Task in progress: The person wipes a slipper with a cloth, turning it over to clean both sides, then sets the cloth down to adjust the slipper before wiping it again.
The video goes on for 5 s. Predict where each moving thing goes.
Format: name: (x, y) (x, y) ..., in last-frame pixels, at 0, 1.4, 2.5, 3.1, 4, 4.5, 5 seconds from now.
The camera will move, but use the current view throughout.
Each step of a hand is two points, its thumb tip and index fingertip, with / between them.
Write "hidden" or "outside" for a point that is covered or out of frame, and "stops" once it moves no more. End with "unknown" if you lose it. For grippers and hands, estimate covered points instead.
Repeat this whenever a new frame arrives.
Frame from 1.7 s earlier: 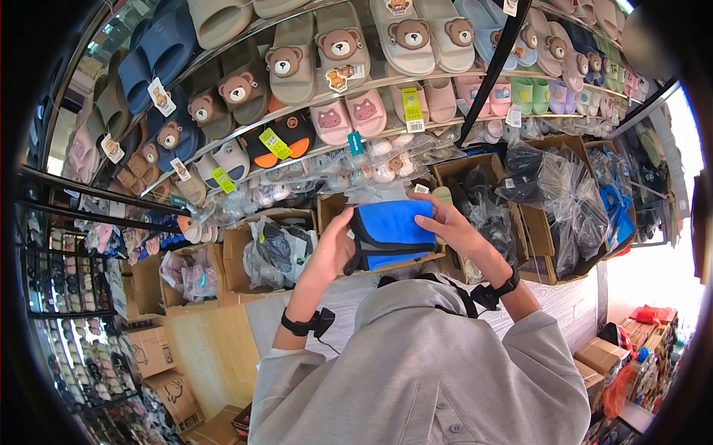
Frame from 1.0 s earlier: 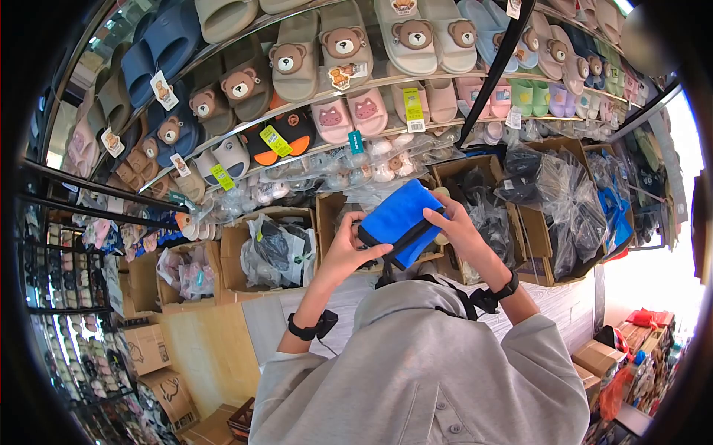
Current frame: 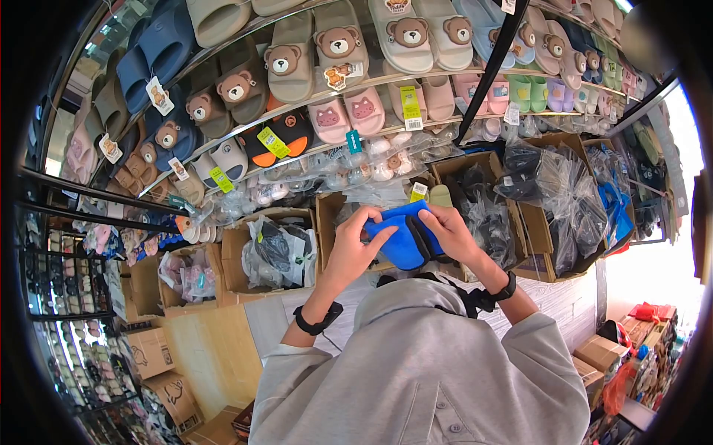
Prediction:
blue cloth with black trim: (404, 236) (399, 244) (432, 218) (471, 228) (507, 231) (493, 222) (495, 223)
left hand: (394, 229)/(378, 223) (387, 225)/(394, 228) (425, 248)/(413, 218) (468, 248)/(457, 230) (586, 263)/(614, 239) (599, 306)/(612, 300) (574, 235)/(581, 230)
right hand: (419, 212)/(410, 218) (412, 253)/(396, 228) (468, 200)/(432, 199) (494, 216)/(466, 218) (528, 219)/(504, 219) (514, 206)/(490, 209) (516, 207)/(491, 209)

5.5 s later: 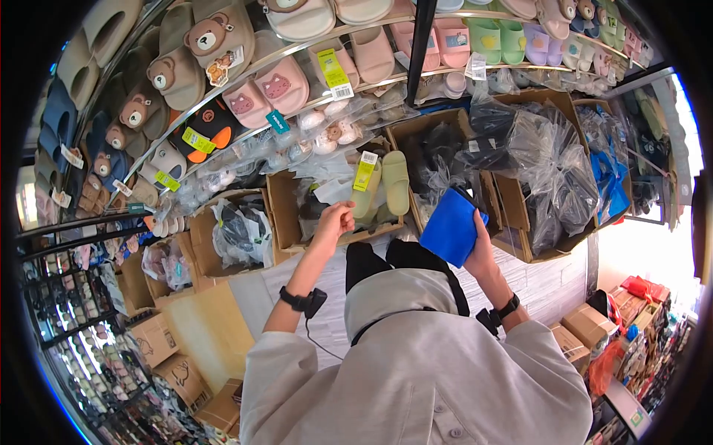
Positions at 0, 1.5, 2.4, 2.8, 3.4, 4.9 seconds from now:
blue cloth with black trim: (452, 227) (458, 266) (419, 242) (397, 242) (356, 242) (310, 236)
light green slipper with yellow tag: (364, 190) (374, 189) (270, 207) (223, 214) (232, 219) (256, 258)
light green slipper: (396, 184) (396, 184) (321, 222) (273, 214) (276, 243) (276, 270)
left hand: (346, 204)/(353, 206) (359, 186)/(361, 181) (264, 227)/(254, 211) (222, 234)/(215, 223) (231, 231)/(214, 221) (257, 268)/(238, 244)
right hand: (479, 210)/(452, 210) (480, 254)/(461, 253) (439, 220)/(415, 222) (416, 222)/(395, 221) (364, 220)/(353, 218) (293, 205)/(297, 206)

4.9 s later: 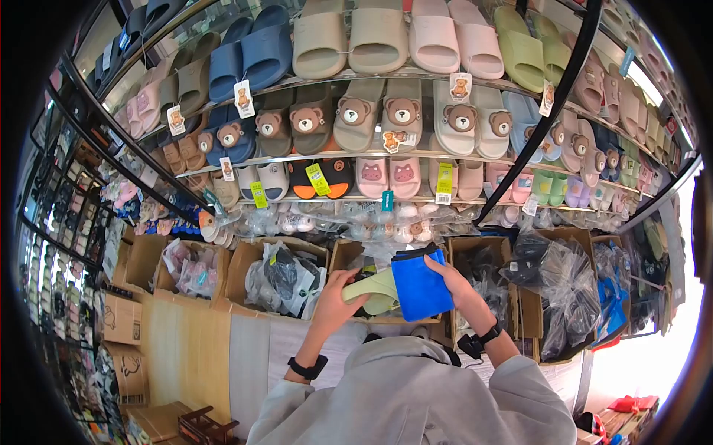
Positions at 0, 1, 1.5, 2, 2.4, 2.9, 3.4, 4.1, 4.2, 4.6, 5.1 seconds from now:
blue cloth with black trim: (421, 285) (438, 258) (380, 285) (356, 271) (355, 277) (383, 281) (445, 255) (417, 279) (423, 262) (420, 246) (427, 233)
light green slipper with yellow tag: (373, 287) (388, 272) (397, 240) (337, 305) (338, 306) (360, 311) (407, 292) (435, 245) (381, 298) (378, 278) (388, 265)
light green slipper: (379, 304) (404, 301) hidden hidden hidden hidden (419, 306) (410, 297) (408, 296) (403, 291) (388, 287)
left hand: (366, 296)/(359, 271) (368, 315)/(377, 292) (362, 316)/(366, 290) (339, 320)/(346, 297) (337, 316)/(346, 292) (364, 316)/(367, 294) (390, 320)/(395, 285) (394, 308)/(396, 280) (386, 305)/(390, 276) (373, 294)/(381, 262) (368, 293)/(374, 259)
right hand: (426, 256)/(415, 262) (448, 235)/(440, 240) (382, 313)/(359, 294) (351, 294)/(339, 258) (355, 298)/(336, 266) (376, 313)/(359, 283) (430, 283)/(432, 246) (415, 306)/(395, 285) (422, 291)/(405, 263) (404, 269)/(401, 236) (416, 249)/(420, 212)

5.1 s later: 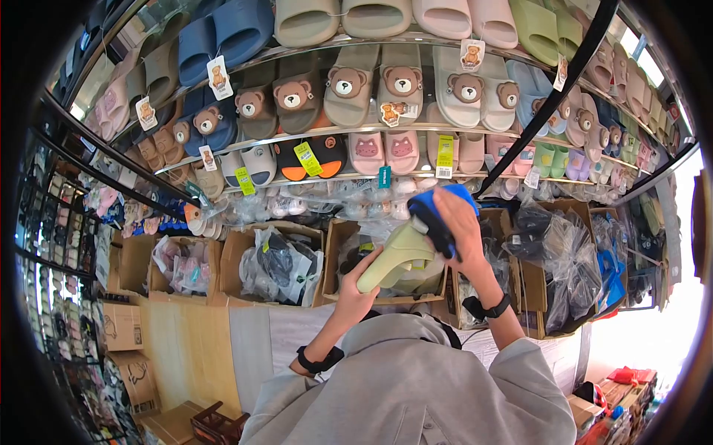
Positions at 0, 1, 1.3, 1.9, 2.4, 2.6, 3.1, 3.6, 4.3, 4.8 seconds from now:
blue cloth with black trim: (442, 218) (441, 229) (404, 272) (451, 230) (443, 250) (470, 226) (427, 267) (459, 234) (447, 245) (430, 261)
light green slipper with yellow tag: (398, 254) (394, 263) (440, 224) (401, 265) (391, 277) (416, 259) (378, 288) (410, 265) (398, 274) (383, 281)
light green slipper: (399, 276) (404, 285) (403, 286) (400, 289) (407, 288) (412, 288) (410, 289) (407, 290) (410, 286) (397, 300)
left hand: (378, 285)/(382, 248) (381, 288)/(385, 251) (393, 291)/(391, 271) (383, 290)/(389, 255) (381, 296)/(391, 259) (380, 298)/(392, 260) (385, 296)/(393, 266) (379, 297)/(394, 261) (385, 294)/(397, 258) (388, 292)/(391, 263)
right hand: (430, 236)/(435, 196) (421, 256)/(420, 217) (398, 304)/(379, 274) (431, 250)/(436, 213) (421, 278)/(426, 241) (460, 236)/(471, 204) (407, 297)/(404, 261) (440, 248)/(454, 212) (429, 272)/(434, 234) (405, 287)/(408, 252)

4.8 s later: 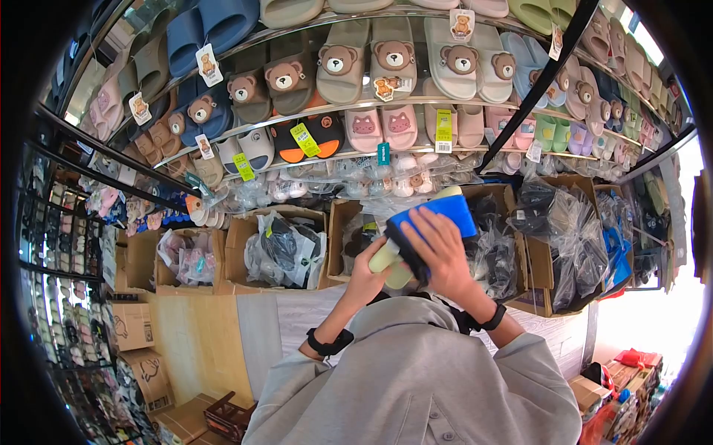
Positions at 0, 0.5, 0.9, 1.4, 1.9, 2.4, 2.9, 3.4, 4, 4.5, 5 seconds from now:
blue cloth with black trim: (430, 233) (440, 219) (405, 243) (426, 212) (409, 229) (407, 231) (442, 204) (417, 232) (418, 237) (443, 213) (451, 221)
light green slipper with yellow tag: (384, 257) (394, 242) (425, 196) (384, 239) (375, 252) (373, 253) (398, 236) (374, 257) (377, 257) (401, 244) (408, 254)
light green slipper: (399, 276) (412, 261) (409, 260) (405, 259) (389, 266) (390, 265) (392, 263) (392, 266) (392, 269) (407, 264) (412, 272)
left hand: (389, 268)/(391, 238) (382, 270)/(389, 231) (394, 265)/(386, 228) (381, 260)/(382, 224) (384, 260)/(383, 232) (379, 260)/(383, 238) (372, 270)/(380, 235) (378, 269)/(381, 238) (382, 268)/(385, 235) (380, 275)/(391, 237) (390, 279)/(401, 244)
right hand: (406, 261)/(406, 224) (427, 234)/(432, 192) (390, 272)/(379, 234) (406, 235)/(408, 195) (407, 253)/(388, 221) (394, 259)/(383, 221) (430, 219)/(432, 182) (404, 260)/(397, 227) (399, 267)/(396, 230) (426, 227)/(430, 192) (432, 238)/(435, 203)

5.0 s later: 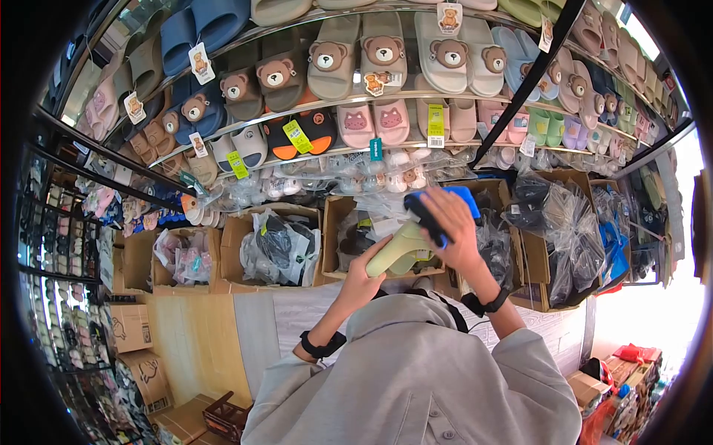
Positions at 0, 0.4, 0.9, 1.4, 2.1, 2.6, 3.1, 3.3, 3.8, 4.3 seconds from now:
blue cloth with black trim: (441, 212) (449, 226) (485, 207) (463, 231) (486, 195) (439, 212) (435, 210) (426, 220) (437, 211) (458, 196)
light green slipper with yellow tag: (399, 247) (405, 258) (445, 248) (422, 267) (437, 226) (390, 245) (386, 237) (380, 241) (397, 202) (406, 209)
light green slipper: (403, 265) (418, 270) (451, 265) (446, 258) (437, 248) (406, 254) (405, 249) stops
left hand: (382, 272)/(392, 237) (402, 274)/(409, 245) (421, 289)/(427, 251) (422, 277)/(429, 255) (411, 256)/(425, 220) (394, 254)/(398, 223) (384, 253)/(394, 216) (384, 252)/(392, 217) (377, 246)/(381, 216) (376, 250)/(384, 227)
right hand: (423, 230)/(425, 195) (428, 243)/(430, 210) (476, 219)/(480, 193) (443, 260)/(444, 223) (467, 208)/(475, 173) (422, 245)/(416, 208) (411, 243)/(412, 204) (410, 256)/(401, 222) (419, 241)/(417, 207) (443, 218)/(453, 183)

